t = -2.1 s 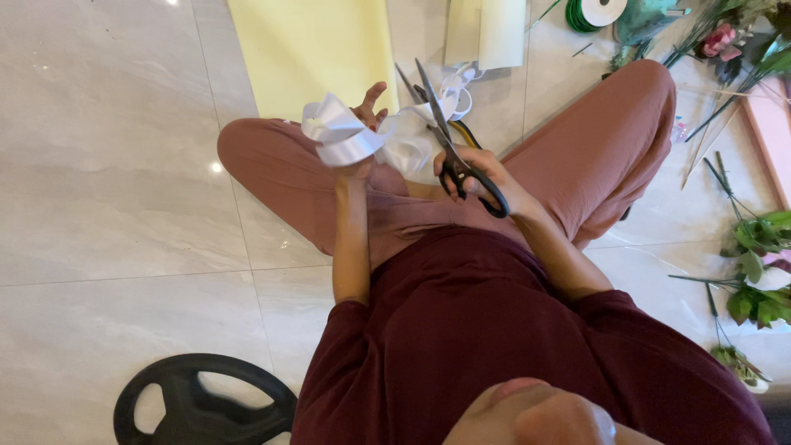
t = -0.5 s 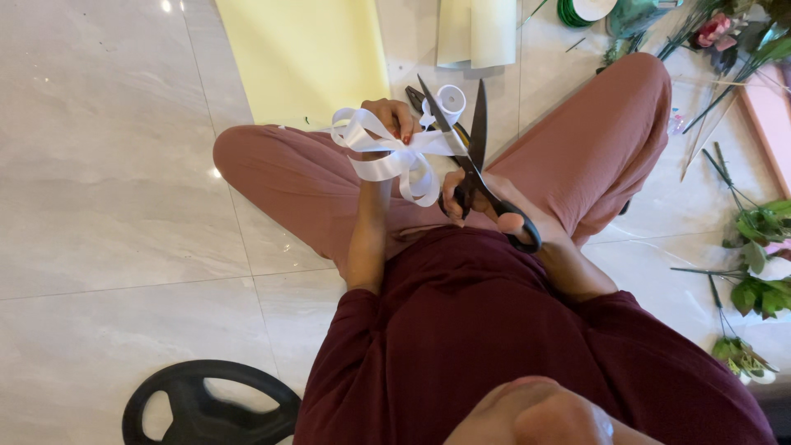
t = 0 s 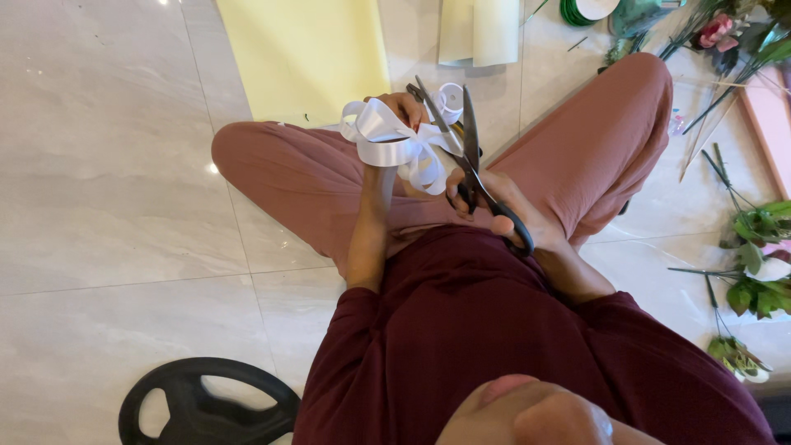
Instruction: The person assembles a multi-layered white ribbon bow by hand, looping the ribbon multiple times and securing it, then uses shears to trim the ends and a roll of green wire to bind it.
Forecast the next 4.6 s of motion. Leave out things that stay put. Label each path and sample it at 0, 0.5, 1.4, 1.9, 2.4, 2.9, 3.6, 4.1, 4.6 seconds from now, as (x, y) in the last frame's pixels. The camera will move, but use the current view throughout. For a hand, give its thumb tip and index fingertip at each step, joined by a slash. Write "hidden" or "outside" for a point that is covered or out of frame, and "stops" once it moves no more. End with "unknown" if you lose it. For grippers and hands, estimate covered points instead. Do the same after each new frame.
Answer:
white ribbon bow: (392, 141) (391, 137) (384, 144) (387, 144) (389, 150) (401, 169) (385, 160) (390, 158) (380, 164)
black-handled scissors: (472, 174) (476, 174) (489, 185) (507, 196) (506, 189) (486, 171) (497, 183) (516, 188) (538, 194)
left hand: (366, 103)/(401, 133) (382, 102)/(406, 133) (384, 137)/(388, 134) (383, 130)/(390, 133) (390, 144)/(399, 142) (404, 161)/(406, 162) (383, 150)/(388, 154) (399, 162)/(402, 154) (384, 165)/(382, 157)
right hand: (509, 231)/(448, 191) (516, 227)/(448, 184) (538, 232)/(477, 225) (547, 236)/(490, 220) (542, 238)/(497, 215) (522, 214)/(468, 196) (546, 232)/(485, 214) (565, 229)/(505, 219) (596, 236)/(528, 227)

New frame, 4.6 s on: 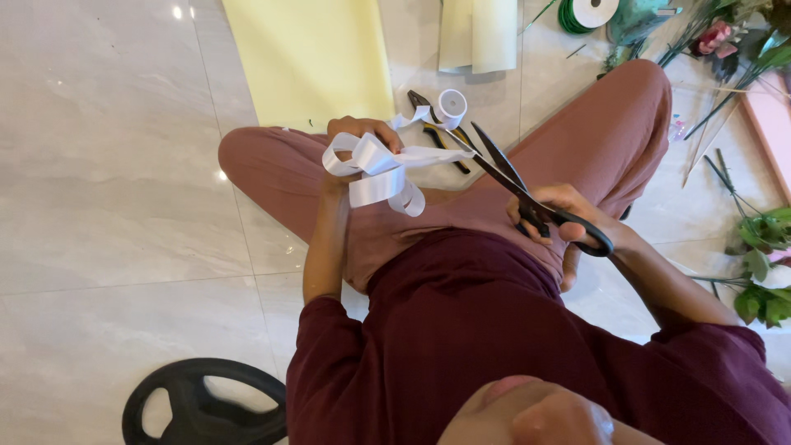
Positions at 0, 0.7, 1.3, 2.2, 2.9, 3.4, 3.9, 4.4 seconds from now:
white ribbon bow: (374, 168) (386, 166) (415, 188) (385, 181) (384, 189) (379, 132) (360, 89) (386, 102)
black-handled scissors: (524, 197) (527, 190) (493, 173) (509, 155) (528, 180) (563, 94) (484, 99) (485, 113)
left hand: (378, 168)/(377, 161) (395, 173)/(388, 162) (423, 174)/(412, 179) (382, 176)/(409, 171) (379, 200)/(403, 177) (386, 134)/(344, 117) (363, 92)/(348, 76) (389, 104)/(376, 103)
right hand: (577, 236)/(516, 229) (584, 230)/(510, 221) (535, 197)/(473, 208) (570, 175)/(489, 190) (590, 206)/(526, 212) (528, 108)/(553, 91) (474, 103)/(483, 84) (423, 98)/(428, 97)

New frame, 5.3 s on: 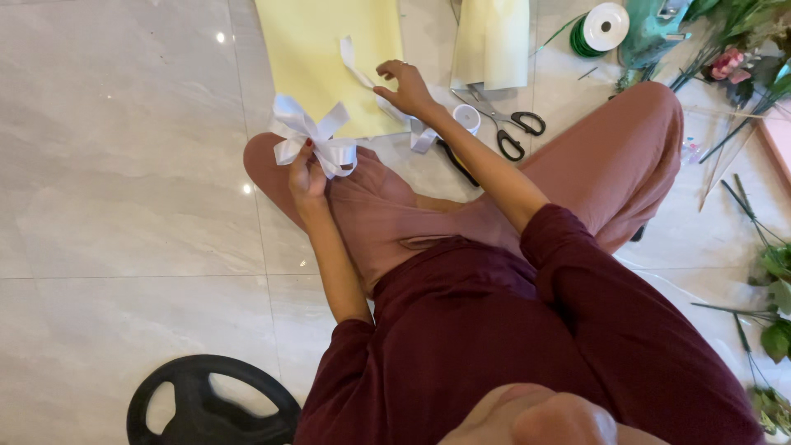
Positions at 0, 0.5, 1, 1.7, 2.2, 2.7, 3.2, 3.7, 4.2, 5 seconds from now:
white ribbon bow: (314, 137) (348, 130) (416, 137) (383, 145) (392, 135) (418, 122) (425, 107) (439, 115) (402, 128) (482, 155)
white ribbon roll with loose tail: (462, 120) (460, 119) (466, 144) (466, 131) (475, 129) (497, 118) (507, 112) (498, 111) (487, 109) (474, 108)
left hand: (311, 141)/(306, 130) (350, 130)/(336, 125) (426, 145)/(414, 127) (381, 136)/(388, 133) (375, 132)/(396, 122) (384, 116)/(405, 112) (380, 148)/(393, 144) (425, 125)/(430, 118) (409, 134)/(412, 130) (477, 153)/(475, 153)
right hand: (372, 89)/(376, 72) (367, 92)/(373, 96) (431, 124)/(436, 128) (469, 153)/(465, 145) (471, 148)/(464, 143) (472, 112)/(480, 118) (460, 113)/(455, 122) (455, 118)/(458, 109) (470, 104)/(488, 95) (457, 107)/(485, 99)

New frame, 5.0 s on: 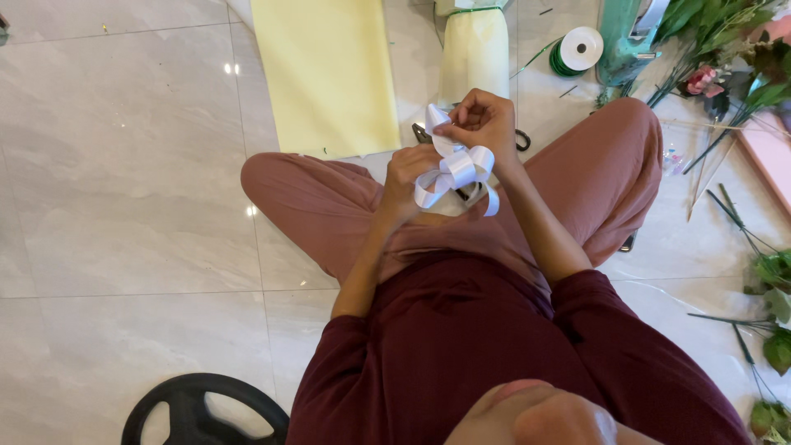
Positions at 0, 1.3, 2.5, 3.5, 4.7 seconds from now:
white ribbon bow: (457, 173) (395, 173) (440, 168) (446, 181) (427, 163)
white ribbon roll with loose tail: (445, 130) (449, 128) (430, 127) (437, 127) (427, 121)
left hand: (452, 171)/(451, 172) (399, 177)/(386, 183) (439, 173)/(435, 168) (440, 177)/(444, 175) (422, 174)/(426, 148)
right hand: (435, 130)/(461, 122) (777, 23)/(763, 45) (431, 136)/(434, 129) (439, 143)/(434, 138) (421, 123)/(445, 109)

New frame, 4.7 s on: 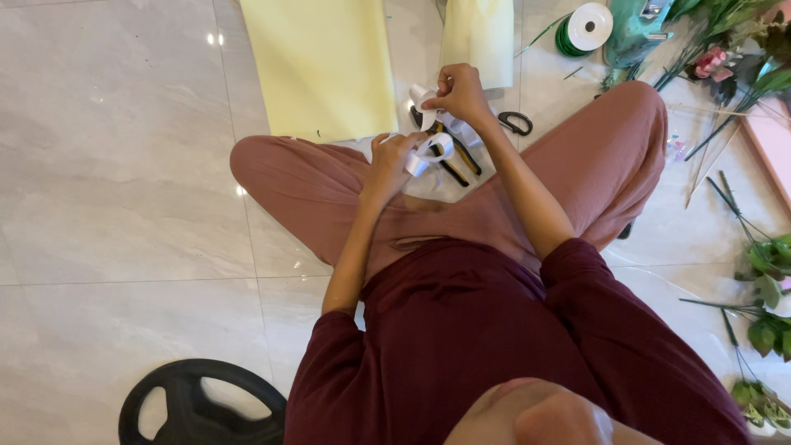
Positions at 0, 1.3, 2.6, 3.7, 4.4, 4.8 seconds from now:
white ribbon bow: (428, 152) (449, 154) (444, 144) (426, 130) (389, 127) (414, 139)
black-handled scissors: (497, 120) (497, 120) (497, 120) (498, 131) (555, 148) (485, 175)
white ribbon roll with loose tail: (428, 106) (446, 110) (447, 102) (460, 109) stops
left hand: (423, 163)/(427, 136) (449, 157)/(448, 140) (447, 148)/(446, 142) (427, 138)/(421, 133) (400, 134)/(384, 130) (420, 146)/(405, 140)
right hand: (422, 109)/(448, 95) (440, 121)/(454, 110) (443, 124)/(437, 91) (505, 144)/(511, 118) (543, 174)/(555, 147) (485, 208)/(488, 195)

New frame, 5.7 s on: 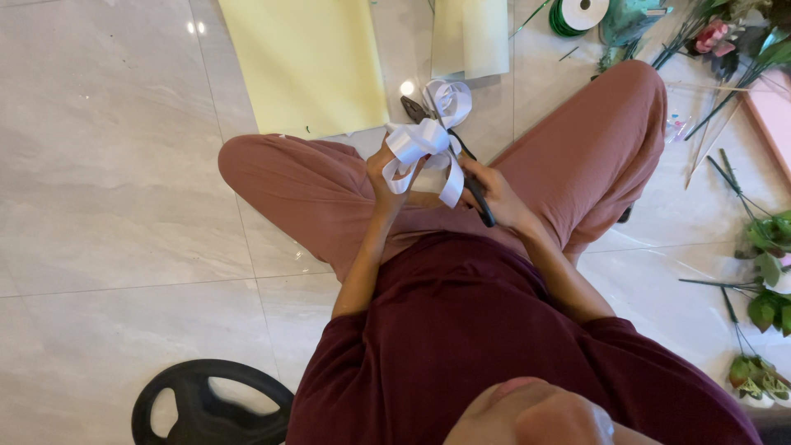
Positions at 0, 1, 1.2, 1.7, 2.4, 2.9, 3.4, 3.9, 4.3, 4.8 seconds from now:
white ribbon bow: (420, 148) (427, 169) (430, 174) (427, 182) (407, 166) (414, 167) (410, 169) (415, 173) (418, 177) (416, 189)
black-handled scissors: (465, 172) (462, 181) (461, 182) (466, 172) (468, 173) (469, 173) (472, 175) (471, 177) (472, 180) (473, 189)
left hand: (425, 152)/(413, 141) (407, 185)/(421, 155) (416, 182)/(426, 157) (405, 188)/(425, 162) (414, 178)/(393, 158) (424, 176)/(410, 164) (421, 184)/(413, 158) (443, 185)/(415, 164) (428, 189)/(422, 171) (419, 187)/(412, 180)
right hand: (450, 187)/(446, 173) (450, 198)/(448, 197) (449, 199)/(449, 192) (459, 195)/(449, 186) (464, 192)/(461, 195) (464, 193)/(458, 190) (469, 194)/(469, 199) (469, 199)/(470, 201) (471, 203)/(471, 204) (475, 210)/(475, 212)

